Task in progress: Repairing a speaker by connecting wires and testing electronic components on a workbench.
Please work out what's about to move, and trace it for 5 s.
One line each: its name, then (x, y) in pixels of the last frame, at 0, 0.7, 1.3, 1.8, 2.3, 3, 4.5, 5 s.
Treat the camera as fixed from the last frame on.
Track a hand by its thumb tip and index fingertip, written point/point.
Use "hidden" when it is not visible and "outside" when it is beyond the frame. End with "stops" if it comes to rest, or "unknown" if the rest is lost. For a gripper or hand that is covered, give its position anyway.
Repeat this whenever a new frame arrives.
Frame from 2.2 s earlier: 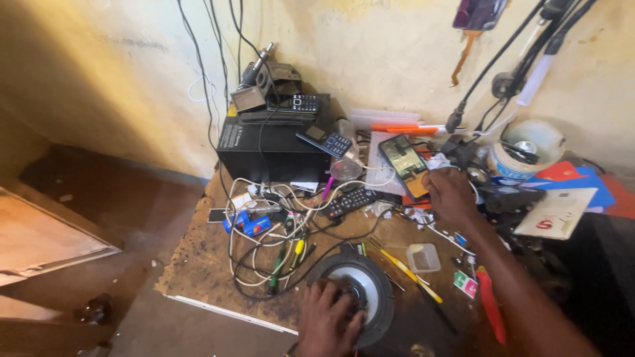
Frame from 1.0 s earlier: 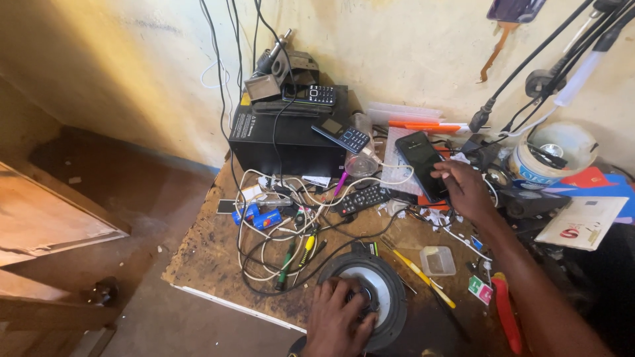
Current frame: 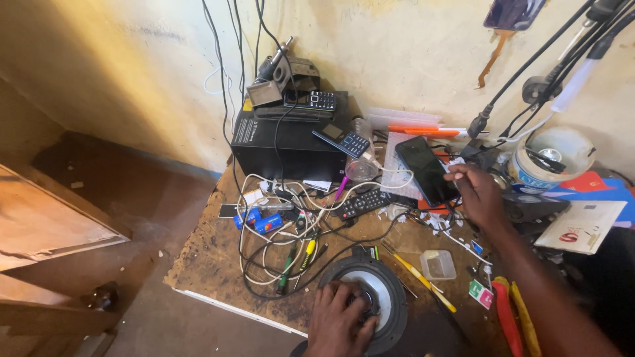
left hand: (378, 318)/(365, 306) (377, 321)/(366, 306) (377, 320)/(364, 305) (376, 320)/(364, 305) (377, 319)/(365, 305) (378, 320)/(365, 305) (359, 317)/(359, 306) (327, 300)/(338, 301)
right hand: (458, 174)/(448, 169) (430, 142)/(421, 140) (429, 149)/(421, 150) (436, 150)/(423, 151) (427, 154)/(415, 153) (453, 178)/(444, 175) (436, 269)/(424, 266) (415, 329)/(413, 319)

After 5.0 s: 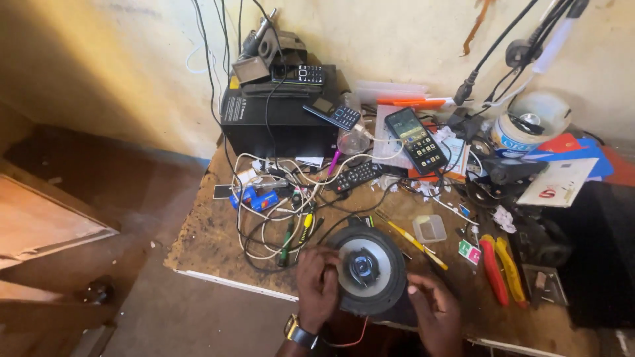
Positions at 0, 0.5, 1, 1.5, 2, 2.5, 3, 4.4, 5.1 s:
round black speaker: (363, 268) (358, 262) (349, 256) (345, 266) (340, 273) (344, 279) (354, 277) (305, 267) (394, 300)
left hand: (328, 267)/(339, 267) (372, 306)/(360, 277) (345, 280)/(350, 269) (309, 270)/(312, 254) (299, 274)/(298, 271) (301, 272)/(305, 265) (309, 271)/(310, 266) (273, 265)/(278, 254) (360, 299)/(354, 276)
right hand: (411, 288)/(409, 280) (396, 283)/(405, 271) (395, 292)/(393, 287) (401, 275)/(403, 262) (388, 263)/(389, 249) (411, 293)/(414, 293) (402, 307)/(412, 297) (385, 274)/(384, 274) (430, 274)/(428, 276)

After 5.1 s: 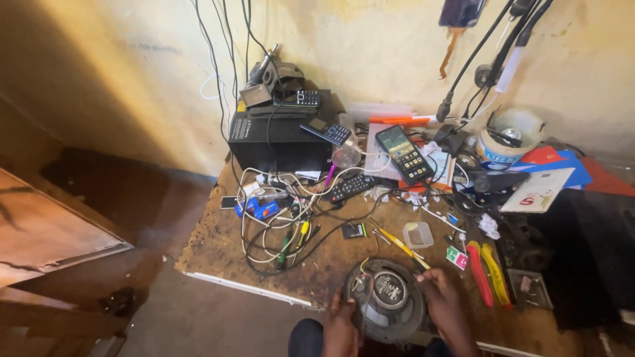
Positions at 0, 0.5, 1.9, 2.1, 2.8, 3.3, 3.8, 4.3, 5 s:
round black speaker: (385, 298) (381, 284) (408, 290) (408, 290) (396, 279) (405, 282) (403, 289) stops
left hand: (355, 301)/(350, 280) (349, 293)/(345, 266) outside/(383, 352) (371, 344)/(355, 322) (406, 298)/(404, 286) (417, 279)/(413, 279) (410, 312)/(406, 314) outside (378, 343)/outside
right hand: (421, 277)/(420, 279) (409, 267)/(413, 273) outside/(482, 352) outside outside outside outside outside (389, 246)/(388, 249)

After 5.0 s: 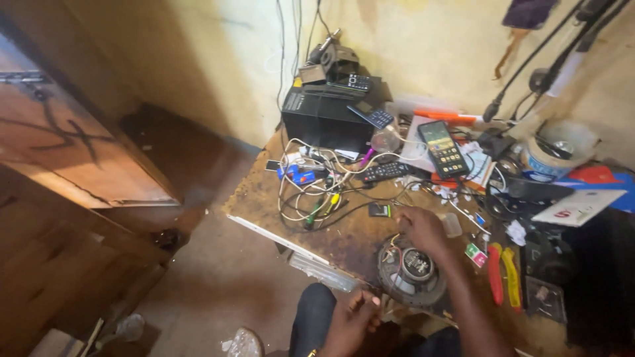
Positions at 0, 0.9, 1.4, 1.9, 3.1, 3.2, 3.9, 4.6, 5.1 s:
round black speaker: (412, 270) hidden hidden hidden (396, 258) stops
left hand: (376, 299)/(373, 312) (368, 225)/(372, 218) (318, 168)/(315, 160) (315, 116)/(311, 113) (386, 266)/(386, 245) (393, 268)/(392, 241) (353, 241)/(357, 237) (319, 216)/(309, 218) (369, 230)/(369, 226)

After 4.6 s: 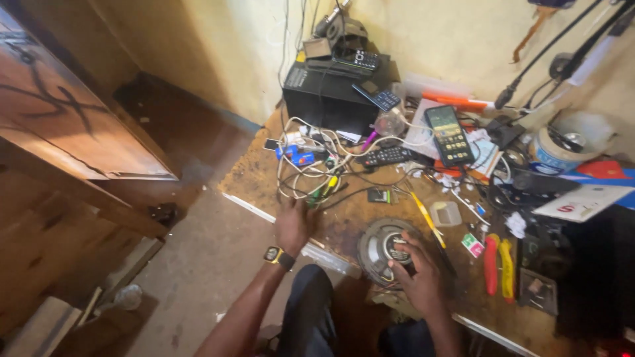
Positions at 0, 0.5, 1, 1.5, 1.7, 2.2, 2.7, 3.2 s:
white charging cable: (379, 141) (379, 141) (379, 141) (379, 141) (379, 141) (373, 161) (377, 160) (382, 168)
left hand: (317, 210)/(306, 211) (368, 228)/(369, 223) (363, 149)/(359, 152) (368, 173)/(361, 139) (357, 146)/(360, 140) (355, 158)/(353, 153) (351, 155)/(350, 149) (346, 138)/(350, 135)
right hand: (393, 263)/(397, 250) (393, 264)/(396, 250) (398, 264)/(402, 251) (398, 264)/(401, 250) (399, 264)/(401, 250) (399, 264)/(402, 251) (424, 168)/(421, 167) (414, 131)/(410, 132)

